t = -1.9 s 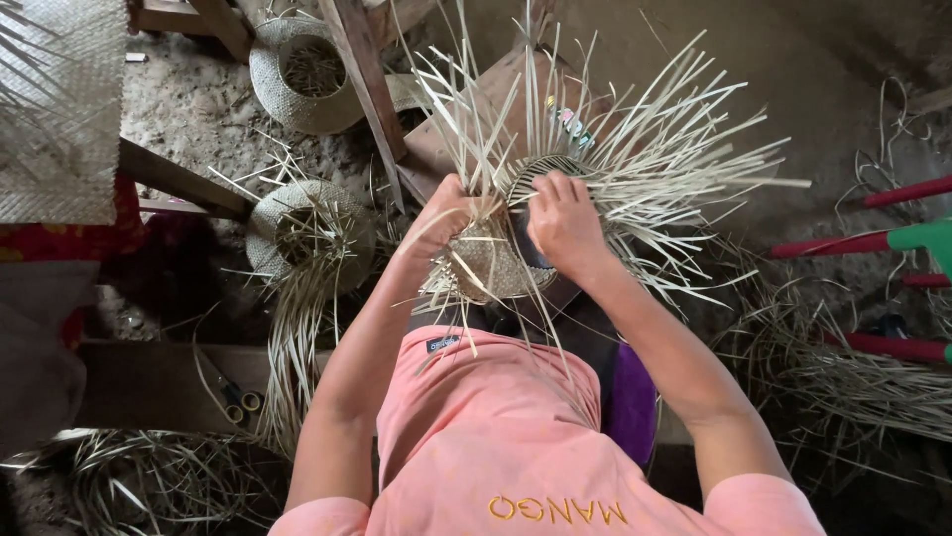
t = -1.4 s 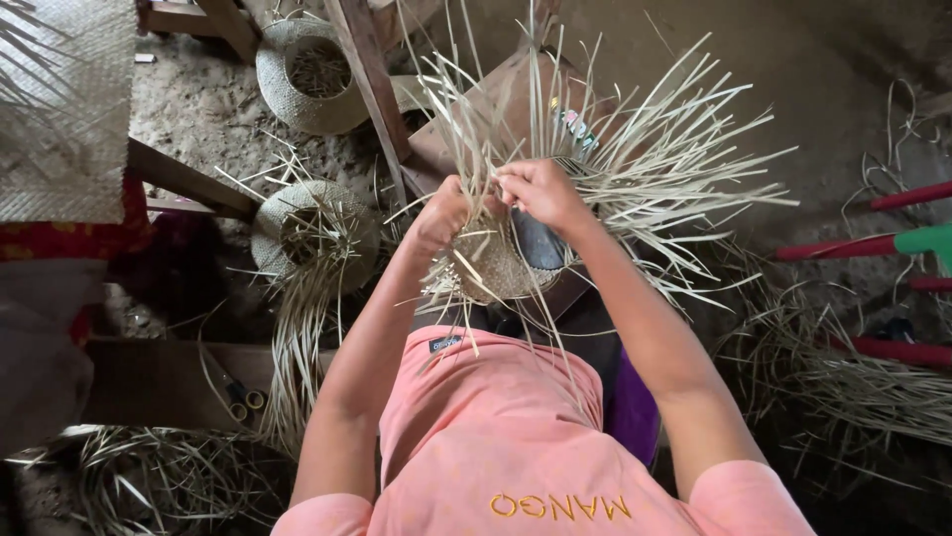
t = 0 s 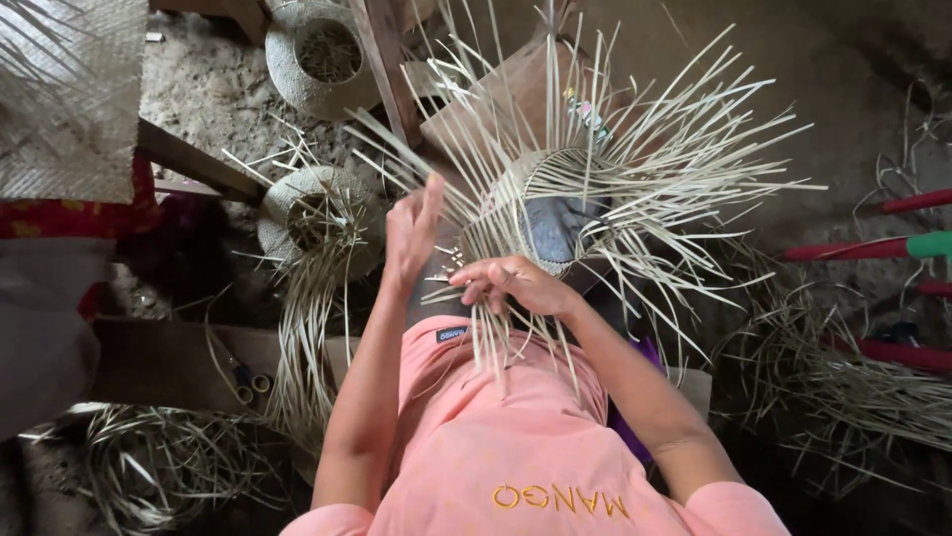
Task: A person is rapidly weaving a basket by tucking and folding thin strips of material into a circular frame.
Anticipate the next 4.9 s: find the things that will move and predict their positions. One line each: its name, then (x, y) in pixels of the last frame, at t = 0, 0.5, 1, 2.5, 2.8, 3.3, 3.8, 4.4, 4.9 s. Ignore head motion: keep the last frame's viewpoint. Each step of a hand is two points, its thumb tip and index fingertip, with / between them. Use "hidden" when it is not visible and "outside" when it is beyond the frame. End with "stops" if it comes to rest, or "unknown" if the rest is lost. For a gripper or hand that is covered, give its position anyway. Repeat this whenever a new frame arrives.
single thin straw strip: hidden hidden hidden hidden hidden hidden (350, 292) (467, 256) (500, 249)
left hand: (438, 180)/(444, 217) (457, 225)/(448, 246) (478, 258)/(457, 252) (565, 239)/(570, 207) (558, 364)/(576, 355) (347, 279)/(348, 277) (349, 271)/(356, 270) (472, 263)/(481, 254) (505, 280)/(507, 272)
right hand: (489, 262)/(453, 276) (479, 303)/(466, 292) (492, 318)/(480, 317) (569, 204)/(583, 172) (538, 235)/(509, 237) (515, 254)/(501, 250) (512, 264)/(499, 259) (496, 260)/(470, 246) (515, 230)/(501, 230)

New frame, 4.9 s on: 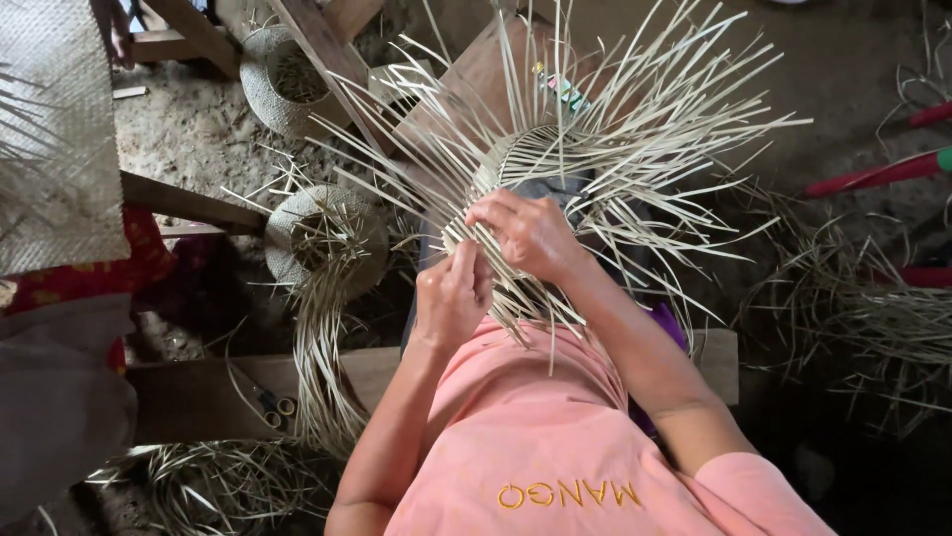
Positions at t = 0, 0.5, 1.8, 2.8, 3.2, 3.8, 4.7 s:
single thin straw strip: (473, 238) (506, 219) (536, 239) (533, 236) (514, 225) (518, 260) (458, 236)
left hand: (485, 268)/(483, 260) (478, 291)/(482, 296) (419, 307)/(430, 311) (447, 295)/(452, 309) (464, 258)/(478, 259) (511, 259)/(515, 285) (246, 301)/(268, 319)
right hand: (484, 217)/(470, 220) (547, 171)/(529, 171) (645, 185)/(640, 178) (621, 181)/(612, 180) (633, 187)/(599, 168) (519, 253)/(507, 239) (670, 190)/(658, 186)

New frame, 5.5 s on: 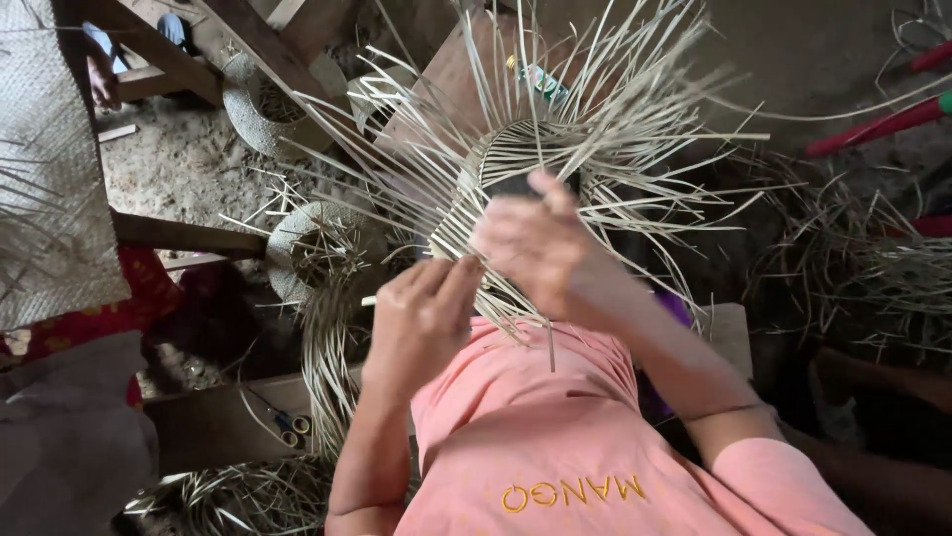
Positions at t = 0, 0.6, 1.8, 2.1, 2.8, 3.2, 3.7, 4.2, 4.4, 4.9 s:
single thin straw strip: (476, 259) (477, 244) (432, 232) (423, 236) (436, 223) (457, 197) (436, 228) hidden hidden hidden
left hand: (471, 272)/(476, 270) (401, 338)/(391, 367) (426, 248)/(430, 250) (378, 275)/(377, 273) (427, 238)/(424, 243) (421, 232)/(425, 253) (424, 239)/(429, 236) (426, 246)/(426, 231) (411, 237)/(417, 234) (423, 240)/(429, 226)
right hand: (510, 251)/(476, 246) (552, 164)/(544, 172) (439, 233)/(441, 225) (463, 204)/(474, 203) (451, 209)/(465, 204) (506, 151)/(500, 137) (452, 223)/(439, 216) (416, 222)/(439, 219) (414, 227)/(436, 221) (422, 224)/(424, 219)

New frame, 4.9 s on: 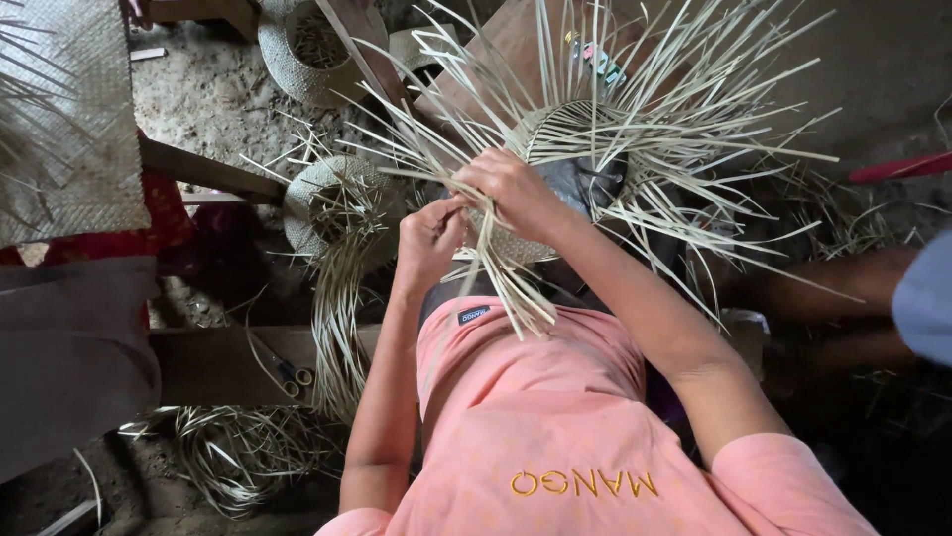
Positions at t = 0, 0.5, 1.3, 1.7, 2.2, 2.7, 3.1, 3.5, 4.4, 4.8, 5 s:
left hand: (460, 215)/(468, 202) (462, 215)/(470, 211) (465, 206)/(468, 211) (467, 198)/(474, 207) (469, 203)/(466, 217) (482, 195)/(484, 208) (471, 189)/(476, 201) (482, 183)/(480, 190) (495, 179)/(495, 195) (486, 179)/(487, 193) (498, 175)/(497, 197)
right hand: (461, 198)/(463, 193) (466, 202)/(460, 198) (470, 195)/(464, 189) (483, 205)/(477, 198) (474, 192)/(491, 191) (486, 181)/(482, 177) (491, 188)/(492, 189) (485, 171)/(490, 178) (506, 176)/(504, 183) (499, 171)/(503, 169) (510, 173)/(510, 178)

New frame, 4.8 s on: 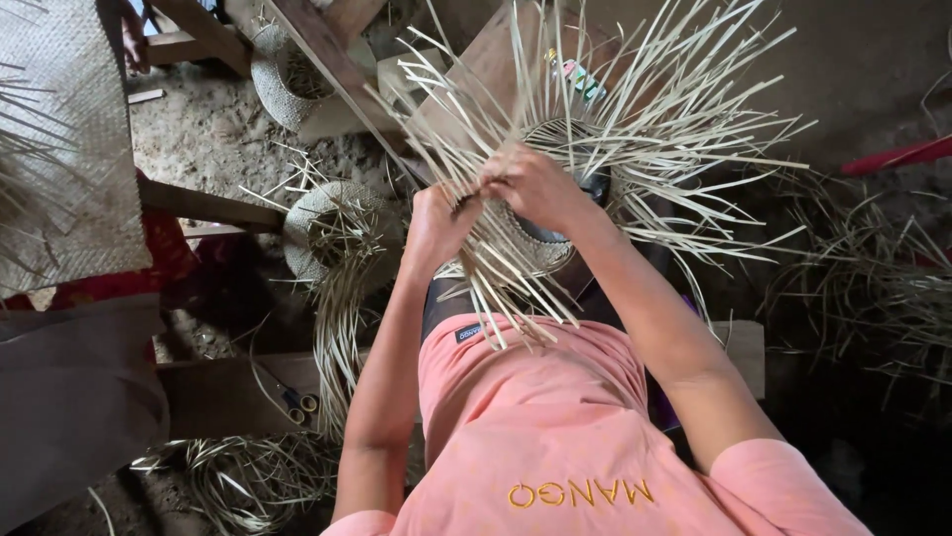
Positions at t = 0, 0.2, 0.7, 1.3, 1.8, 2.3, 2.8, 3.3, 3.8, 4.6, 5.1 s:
left hand: (472, 201)/(474, 214) (483, 198)/(483, 218) (482, 195)/(479, 210) (480, 192)/(479, 211) (496, 183)/(481, 200) (492, 179)/(483, 190) (490, 183)/(485, 200) (507, 180)/(503, 180) (499, 165)/(494, 183) (506, 177)/(501, 185) (511, 179)/(501, 184)
right hand: (485, 192)/(488, 190) (495, 193)/(496, 198) (491, 188)/(499, 189) (496, 181)/(504, 185) (497, 178)/(498, 170) (487, 178)/(495, 170) (514, 186)/(520, 199) (508, 168)/(519, 172) (520, 203)/(529, 206) (656, 321)/(651, 322) (673, 334)/(670, 333)

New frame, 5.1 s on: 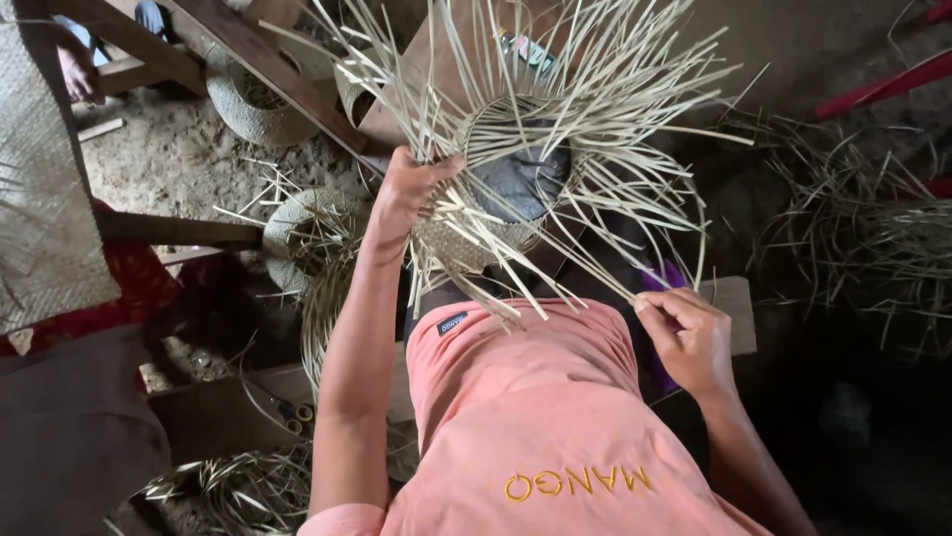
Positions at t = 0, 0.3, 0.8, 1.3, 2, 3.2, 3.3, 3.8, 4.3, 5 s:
left hand: (460, 165)/(451, 172) (467, 167)/(461, 171) (456, 179)/(452, 183) (444, 181)/(434, 178) (421, 249)/(417, 245) (451, 224)/(451, 217) (471, 237)/(462, 219) (534, 253)/(525, 257) (554, 277)/(548, 283) (512, 348)/(531, 342)
right hand: (638, 300)/(635, 300) (629, 277)/(626, 279) (600, 288)/(612, 292) (649, 138)/(638, 143) (421, 244)/(401, 225) (450, 198)/(452, 213) (469, 196)/(458, 205) (535, 175)/(519, 175) (564, 152)/(549, 153) (612, 91)/(596, 88)

